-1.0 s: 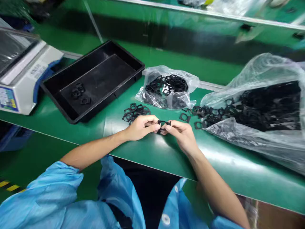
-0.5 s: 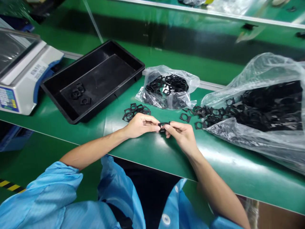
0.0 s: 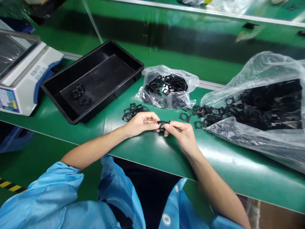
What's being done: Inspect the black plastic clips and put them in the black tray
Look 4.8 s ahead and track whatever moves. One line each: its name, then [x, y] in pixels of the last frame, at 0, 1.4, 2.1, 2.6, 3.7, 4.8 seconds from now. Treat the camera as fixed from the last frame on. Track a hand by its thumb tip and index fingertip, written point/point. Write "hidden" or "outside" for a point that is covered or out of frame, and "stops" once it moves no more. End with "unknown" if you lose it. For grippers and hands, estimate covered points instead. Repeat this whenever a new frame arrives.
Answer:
right hand: [163, 123]/[163, 133] [162, 125]/[161, 123] [162, 126]/[164, 122] [163, 124]/[165, 122] [160, 127]/[163, 128] [163, 125]/[165, 126]

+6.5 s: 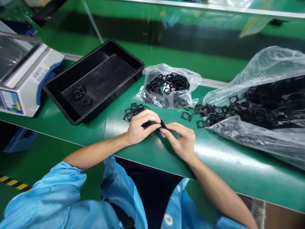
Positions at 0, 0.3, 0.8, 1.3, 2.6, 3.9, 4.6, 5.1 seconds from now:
black plastic clip: [162, 125] [162, 125] [164, 124] [163, 124] [163, 127] [141, 100] hidden hidden
black plastic clip: [186, 116] [186, 116] [186, 116] [186, 116] [186, 116] hidden [172, 121] [165, 125]
left hand: [162, 124]/[160, 123] [161, 124]/[159, 123] [161, 124]/[161, 117] [159, 125]/[164, 119] [163, 129]/[162, 126] [135, 101]/[136, 100] [146, 116]/[147, 113] [148, 117]/[150, 117]
right hand: [161, 129]/[159, 129] [161, 129]/[159, 129] [166, 122]/[166, 123] [163, 129]/[166, 125] [163, 127]/[165, 128] [183, 112]/[181, 112] [172, 124]/[172, 119] [164, 126]/[164, 124]

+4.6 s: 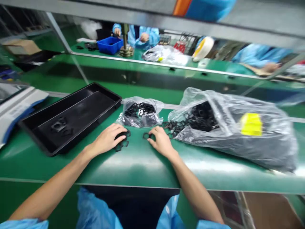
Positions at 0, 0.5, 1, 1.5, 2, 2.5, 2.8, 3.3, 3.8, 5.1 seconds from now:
black plastic clip: [147, 136] [142, 140] [143, 136] [144, 139] [145, 142] [144, 140] [144, 140] [143, 139] stops
left hand: [125, 135]/[126, 133] [128, 136]/[129, 136] [133, 130]/[135, 130] [138, 141]/[141, 141] [142, 142]/[144, 139] [141, 140]/[144, 134] [140, 138]/[146, 132] [137, 137]/[142, 134] [138, 139]/[142, 135] [139, 139]/[142, 133]
right hand: [149, 139]/[148, 135] [142, 142]/[142, 140] [142, 136]/[145, 138] [143, 138]/[147, 141] [145, 138]/[147, 141] [146, 136]/[146, 140] [146, 133]/[146, 138] [146, 136]/[146, 138] [144, 137]/[144, 139] [142, 137]/[143, 139]

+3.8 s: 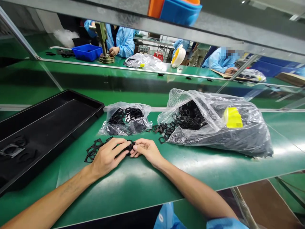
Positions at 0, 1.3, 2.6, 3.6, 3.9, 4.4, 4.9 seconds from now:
left hand: [126, 149]/[130, 143] [127, 148]/[130, 141] [127, 151]/[133, 145] [127, 144]/[126, 145] [126, 145]/[126, 148] [125, 146]/[125, 147] [124, 146]/[128, 146]
right hand: [133, 145]/[133, 147] [130, 145]/[132, 147] [128, 149]/[132, 152] [131, 150]/[130, 152] [131, 149]/[130, 152] [132, 146]/[132, 151] [132, 146]/[136, 153]

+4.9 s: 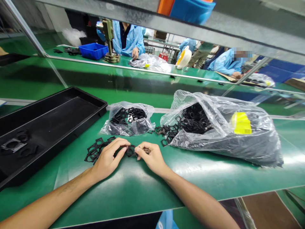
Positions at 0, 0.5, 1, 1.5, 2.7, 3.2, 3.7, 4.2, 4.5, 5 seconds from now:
left hand: [125, 147]/[130, 147] [126, 155]/[131, 155] [126, 145]/[128, 145] [127, 151]/[130, 148] [127, 151]/[130, 148] [128, 153]/[129, 152] [127, 152]/[129, 150] [126, 146]/[128, 146] [126, 147]/[128, 146] [129, 153]/[129, 153]
right hand: [133, 147]/[137, 155] [132, 147]/[135, 156] [133, 150]/[130, 145] [139, 144]/[131, 143] [134, 147]/[130, 145] [135, 147]/[129, 145] [135, 147]/[129, 145] [133, 148]/[131, 147] [134, 148]/[133, 147] [137, 145]/[135, 147]

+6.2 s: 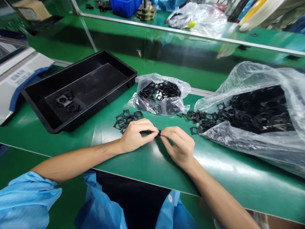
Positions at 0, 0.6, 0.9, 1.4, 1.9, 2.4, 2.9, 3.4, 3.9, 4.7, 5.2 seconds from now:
black plastic clip: [159, 133] [159, 134] [160, 135] [161, 128] [160, 127] [159, 129] [160, 130] [161, 130] [161, 131] [162, 130] [158, 128]
left hand: [157, 131]/[158, 134] [159, 134]/[158, 135] [161, 138]/[161, 134] [157, 126]/[156, 127] [158, 127]/[155, 125] [158, 126]/[154, 124] [159, 129]/[154, 130] [160, 128]/[156, 132] [160, 132]/[158, 130] [161, 133]/[158, 126] [159, 129]/[153, 126]
right hand: [162, 134]/[158, 136] [163, 135]/[158, 137] [162, 134]/[160, 137] [164, 126]/[170, 127] [164, 125]/[167, 129] [161, 129]/[165, 127] [160, 131]/[162, 130] [162, 130]/[163, 128] [161, 130]/[164, 131] [160, 130]/[160, 129] [158, 133]/[160, 127]

